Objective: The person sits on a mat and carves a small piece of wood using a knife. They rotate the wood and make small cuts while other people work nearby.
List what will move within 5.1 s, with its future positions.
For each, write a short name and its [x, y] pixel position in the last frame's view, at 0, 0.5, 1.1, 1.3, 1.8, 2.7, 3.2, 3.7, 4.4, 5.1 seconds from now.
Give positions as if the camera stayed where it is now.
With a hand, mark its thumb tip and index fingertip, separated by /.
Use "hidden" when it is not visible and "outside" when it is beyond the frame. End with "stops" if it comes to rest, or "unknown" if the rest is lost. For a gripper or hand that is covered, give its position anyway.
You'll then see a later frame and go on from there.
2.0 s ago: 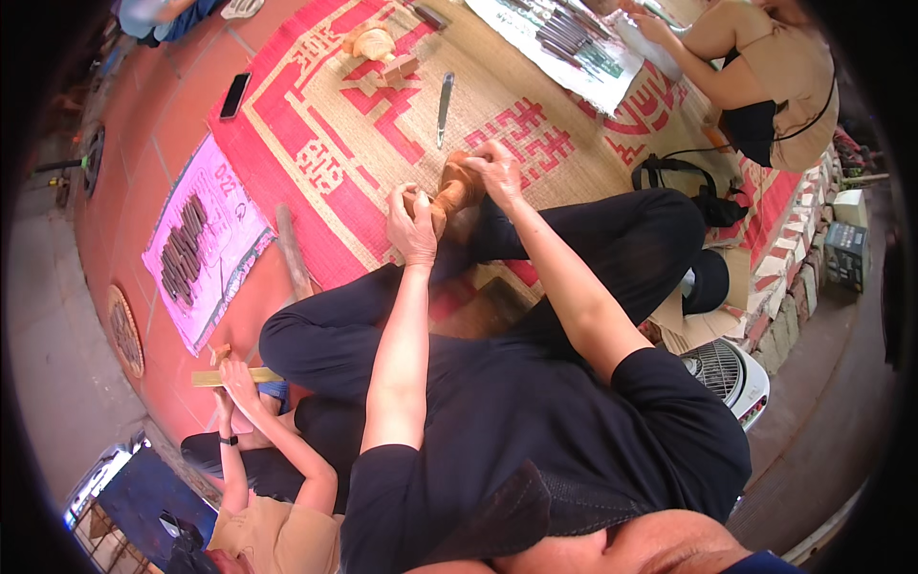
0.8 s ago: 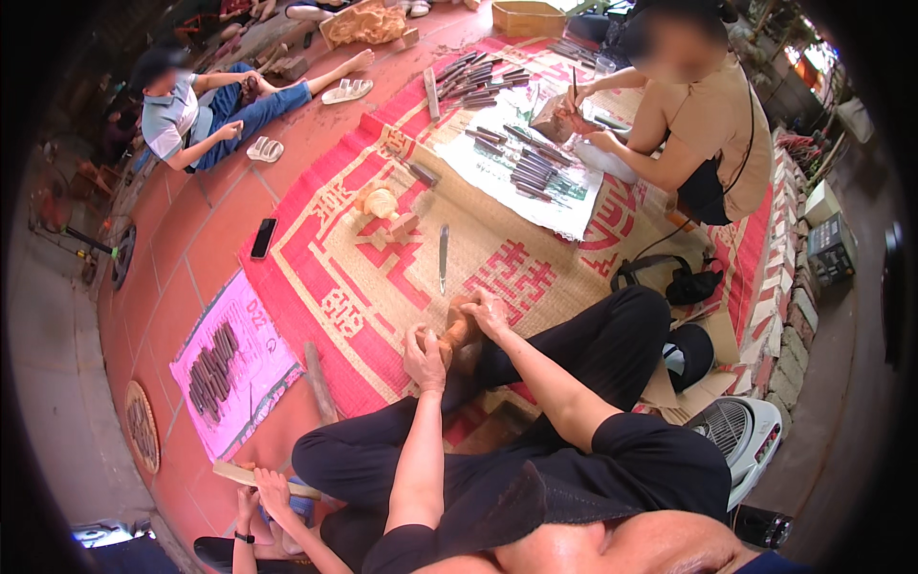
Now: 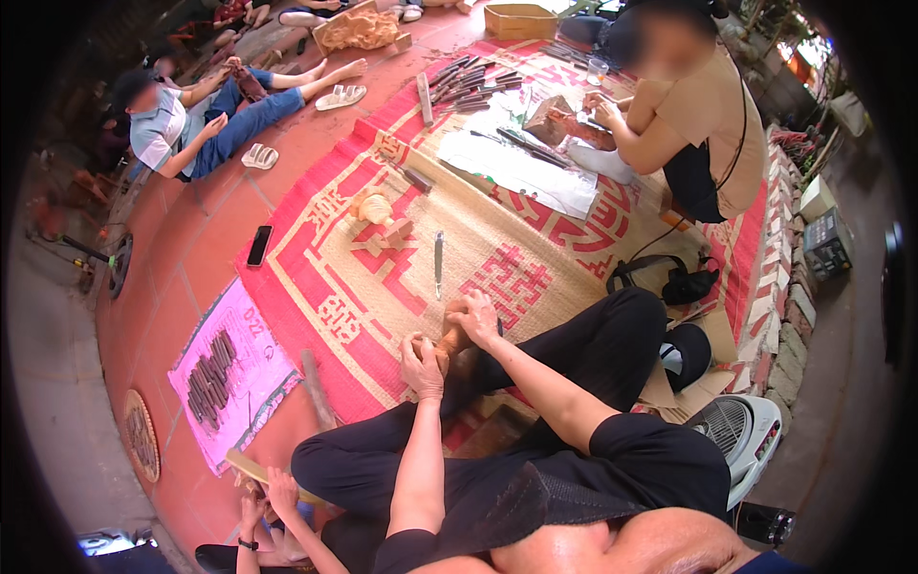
right hand: [449, 316]/[461, 304] [454, 316]/[469, 312] [475, 313]/[483, 313] [457, 313]/[467, 310] [457, 314]/[464, 303] [473, 312]/[484, 312] [475, 303]/[485, 303] [459, 305]/[471, 304] stops

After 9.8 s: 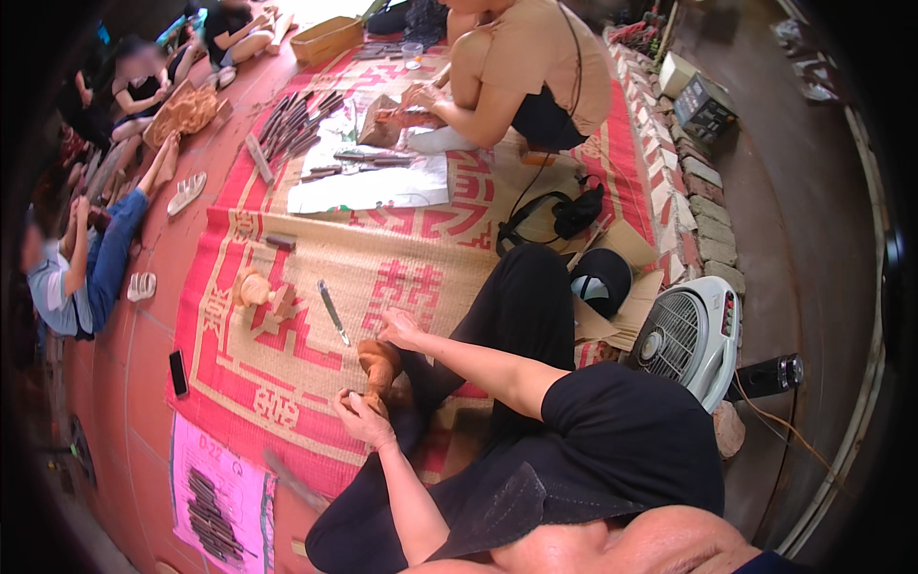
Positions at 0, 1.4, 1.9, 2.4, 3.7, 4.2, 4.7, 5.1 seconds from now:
left hand: [353, 395]/[345, 391] [361, 399]/[343, 415] [352, 406]/[361, 399] [370, 396]/[356, 417] [385, 404]/[355, 362] [400, 380]/[349, 365] [386, 364]/[339, 363] [364, 374]/[322, 363]

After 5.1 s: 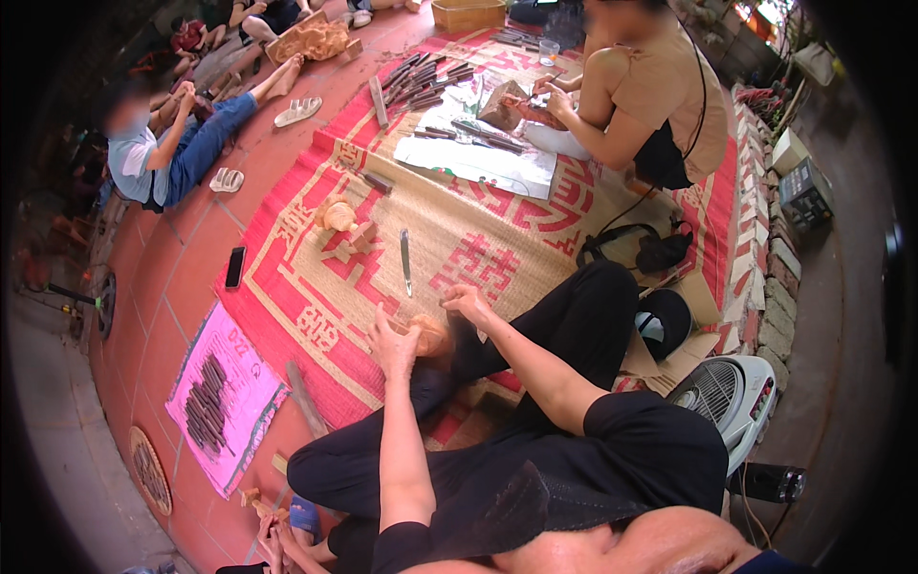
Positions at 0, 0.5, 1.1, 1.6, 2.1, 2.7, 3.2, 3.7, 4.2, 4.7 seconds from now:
left hand: [414, 327]/[378, 304] [411, 339]/[377, 307] [407, 326]/[376, 307] [397, 324]/[375, 317] [390, 319]/[372, 314] [392, 319]/[372, 312] [397, 323]/[373, 311] [396, 328]/[373, 316] [390, 321]/[371, 317] [387, 327]/[369, 322]

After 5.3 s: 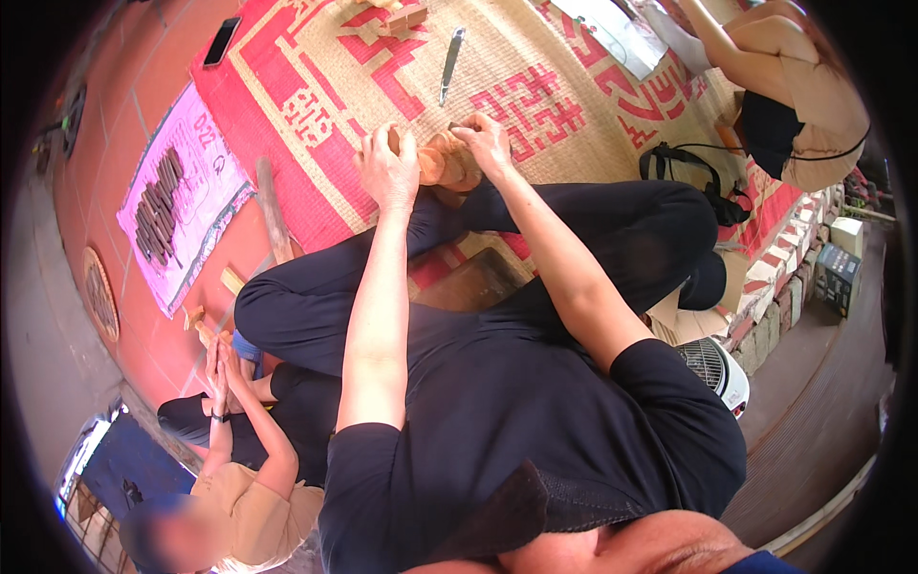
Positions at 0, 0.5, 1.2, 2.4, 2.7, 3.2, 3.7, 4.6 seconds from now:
left hand: [408, 135]/[392, 126] [407, 139]/[393, 129] [412, 137]/[394, 130] [412, 144]/[398, 136] [402, 148]/[390, 143] [418, 141]/[405, 134] [418, 150]/[407, 141] [437, 188]/[421, 170]
right hand: [453, 133]/[462, 132] [442, 138]/[452, 133] [442, 137]/[456, 128] [433, 138]/[445, 135] [429, 128]/[443, 126] [446, 124]/[454, 124] [450, 122]/[460, 122] [451, 130]/[461, 129]

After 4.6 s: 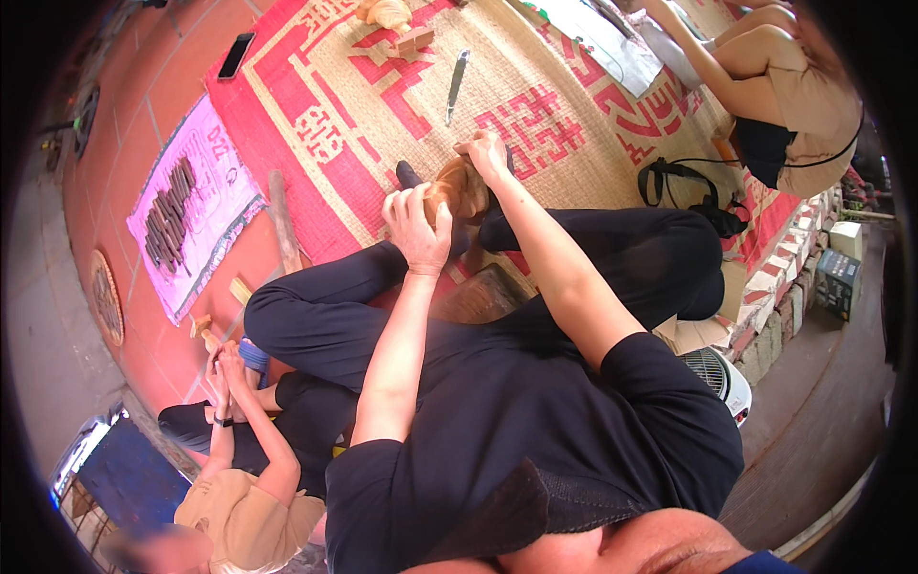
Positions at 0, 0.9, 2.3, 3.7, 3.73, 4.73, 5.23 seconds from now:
left hand: [443, 205]/[427, 187] [467, 219]/[449, 202] [462, 208]/[442, 193] [458, 207]/[440, 193] [459, 207]/[440, 193] [448, 206]/[431, 193] [445, 208]/[429, 195]
right hand: [455, 150]/[465, 149] [455, 171]/[465, 163] [462, 151]/[470, 147] [459, 166]/[470, 154] [458, 164]/[470, 152] [455, 156]/[464, 150] [458, 154]/[467, 149]

